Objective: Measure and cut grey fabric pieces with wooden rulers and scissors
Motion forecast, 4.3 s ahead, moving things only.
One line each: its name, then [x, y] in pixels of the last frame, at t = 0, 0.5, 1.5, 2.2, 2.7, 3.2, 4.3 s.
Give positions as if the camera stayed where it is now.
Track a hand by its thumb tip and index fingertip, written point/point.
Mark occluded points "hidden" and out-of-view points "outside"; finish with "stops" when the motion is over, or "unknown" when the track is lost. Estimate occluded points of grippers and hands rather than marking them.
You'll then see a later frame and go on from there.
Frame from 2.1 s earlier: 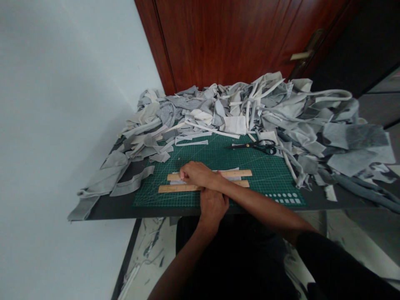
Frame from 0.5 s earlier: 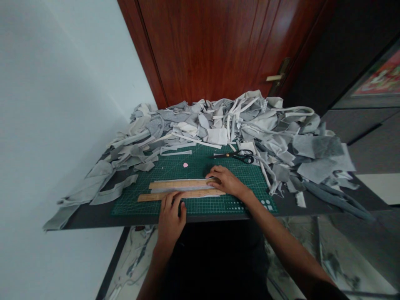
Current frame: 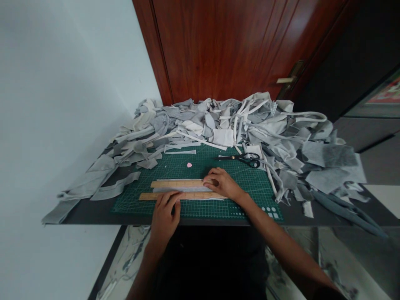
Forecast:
black scissors: [242, 158] [242, 158] [242, 158] [241, 158] [250, 161] hidden [250, 189]
left hand: [178, 200]/[184, 194] [173, 192]/[180, 189] [184, 181]/[189, 183] stops
right hand: [205, 185]/[204, 183] [206, 183]/[205, 183] [252, 153]/[248, 148] [253, 164]/[247, 160] [266, 169]/[260, 167] unknown

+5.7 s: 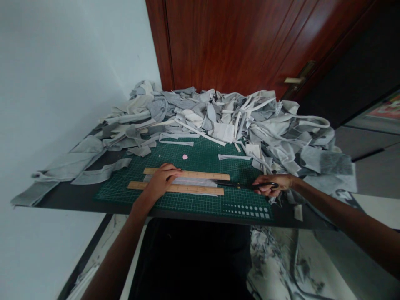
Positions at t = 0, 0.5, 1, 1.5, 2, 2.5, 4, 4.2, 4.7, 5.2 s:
black scissors: [246, 187] [239, 184] [238, 184] [238, 184] [227, 183] [227, 182] [219, 181] [219, 181] [216, 181] [212, 181]
right hand: [259, 190]/[260, 194] [251, 188]/[257, 188] [250, 190]/[254, 190] [250, 188]/[254, 188] [240, 186]/[247, 185] [239, 187]/[244, 189] [231, 186]/[234, 188] [232, 187]/[236, 187] [226, 185]/[231, 187] [221, 186]/[227, 187]

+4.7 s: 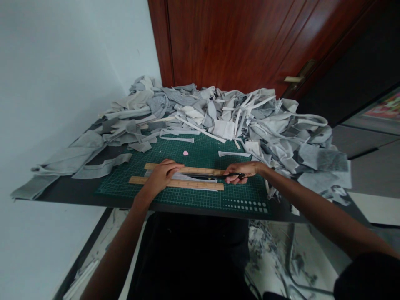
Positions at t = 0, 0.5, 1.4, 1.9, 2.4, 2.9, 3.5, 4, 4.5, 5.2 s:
black scissors: [216, 177] [212, 177] [211, 177] [202, 177] [201, 177] [192, 177] [192, 177] [191, 176] [183, 175] [182, 174]
left hand: [179, 168]/[185, 167] [174, 167]/[184, 168] [160, 170]/[167, 166] [161, 170]/[169, 166] [160, 170]/[168, 166] [157, 170]/[169, 166] [157, 170]/[168, 167] [151, 175]/[157, 161] [153, 179]/[157, 163] [153, 179]/[157, 164]
right hand: [226, 180]/[230, 182] [221, 182]/[226, 182] [220, 180]/[225, 182] [212, 181]/[217, 181] [212, 182]/[218, 181] [203, 181]/[211, 179] [201, 182]/[208, 181] [201, 180]/[208, 180] [191, 180]/[200, 178] [191, 179]/[199, 177]

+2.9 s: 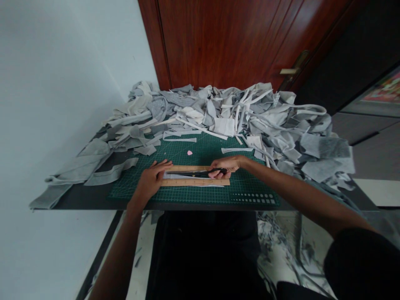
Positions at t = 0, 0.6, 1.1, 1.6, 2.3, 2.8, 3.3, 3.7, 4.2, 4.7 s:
black scissors: [199, 174] [199, 174] [198, 173] [191, 174] [189, 173] [183, 174] [186, 175] [224, 152] [231, 147] [236, 148]
left hand: [164, 171]/[174, 167] [164, 171]/[174, 167] [158, 176]/[163, 162] [161, 180]/[163, 164] [161, 179]/[163, 165] [162, 179]/[161, 162] [161, 179]/[161, 164] [160, 179]/[157, 161] [160, 178]/[158, 162] [163, 182]/[167, 178]
right hand: [209, 178]/[217, 175] [208, 178]/[214, 178] [207, 177]/[214, 177] [198, 178]/[206, 175] [198, 176]/[206, 174] [190, 178]/[200, 174] [196, 183]/[203, 179] [231, 164]/[232, 165] [245, 153]/[238, 149] [223, 179]/[220, 180]

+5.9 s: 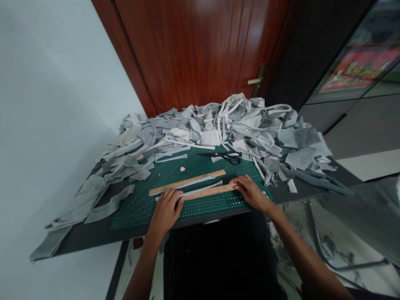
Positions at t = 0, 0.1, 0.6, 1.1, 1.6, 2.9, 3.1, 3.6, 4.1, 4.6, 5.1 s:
wooden ruler: [199, 194] [204, 193] [238, 182] [240, 186] stops
grey fabric strip: [191, 192] [191, 191] [185, 189] [192, 197] [219, 93] hidden hidden hidden hidden hidden hidden
grey fabric strip: [186, 184] [186, 184] [186, 184] [186, 184] [186, 184] [202, 170] [229, 79] hidden hidden hidden hidden
left hand: [183, 197]/[184, 196] [183, 197]/[183, 198] [174, 195]/[176, 195] [176, 204]/[181, 202] [173, 200]/[173, 184] [174, 193]/[176, 186] [173, 194]/[176, 186] [173, 193]/[175, 186] [173, 192]/[175, 185] [171, 190]/[176, 186] [169, 191]/[175, 187]
right hand: [235, 185]/[230, 185] [241, 184]/[236, 185] [271, 178]/[266, 174] [184, 210]/[176, 204] [226, 100]/[226, 106] [215, 150]/[215, 156] [242, 83]/[240, 88] [226, 145]/[223, 143] [220, 156]/[214, 155] [225, 156]/[220, 154] [223, 156]/[219, 155]

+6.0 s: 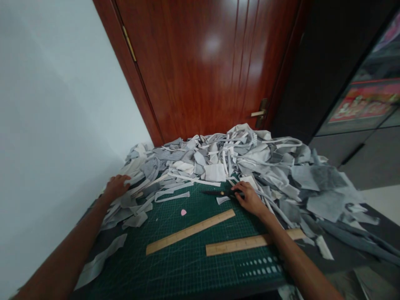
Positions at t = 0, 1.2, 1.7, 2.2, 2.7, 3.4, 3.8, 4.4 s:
wide light grey fabric piece: [132, 179] [189, 225] [196, 227] [192, 231] [187, 224] [186, 229] [187, 234] [193, 237]
left hand: [130, 181]/[130, 181] [200, 217]/[199, 217] [193, 211]/[194, 216] [194, 214]/[193, 208] [181, 206]/[182, 205] [180, 205]/[181, 202] [171, 206]/[172, 201] [186, 222]/[192, 205]
right hand: [237, 193]/[232, 191] [210, 229]/[200, 221] [210, 239]/[207, 239] [207, 241]/[203, 239] [209, 241]/[202, 239] [201, 235]/[200, 234] [207, 230]/[206, 233] [210, 228]/[206, 233]

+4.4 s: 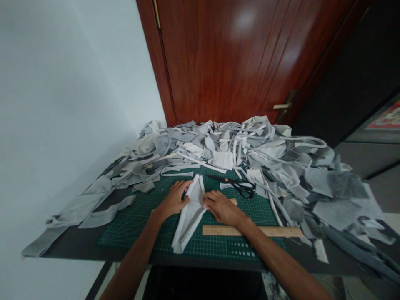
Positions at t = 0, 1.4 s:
wide light grey fabric piece: [191, 211] [158, 145]
left hand: [187, 197]/[195, 183] [171, 174]/[171, 163]
right hand: [208, 207]/[204, 209] [240, 178]/[233, 172]

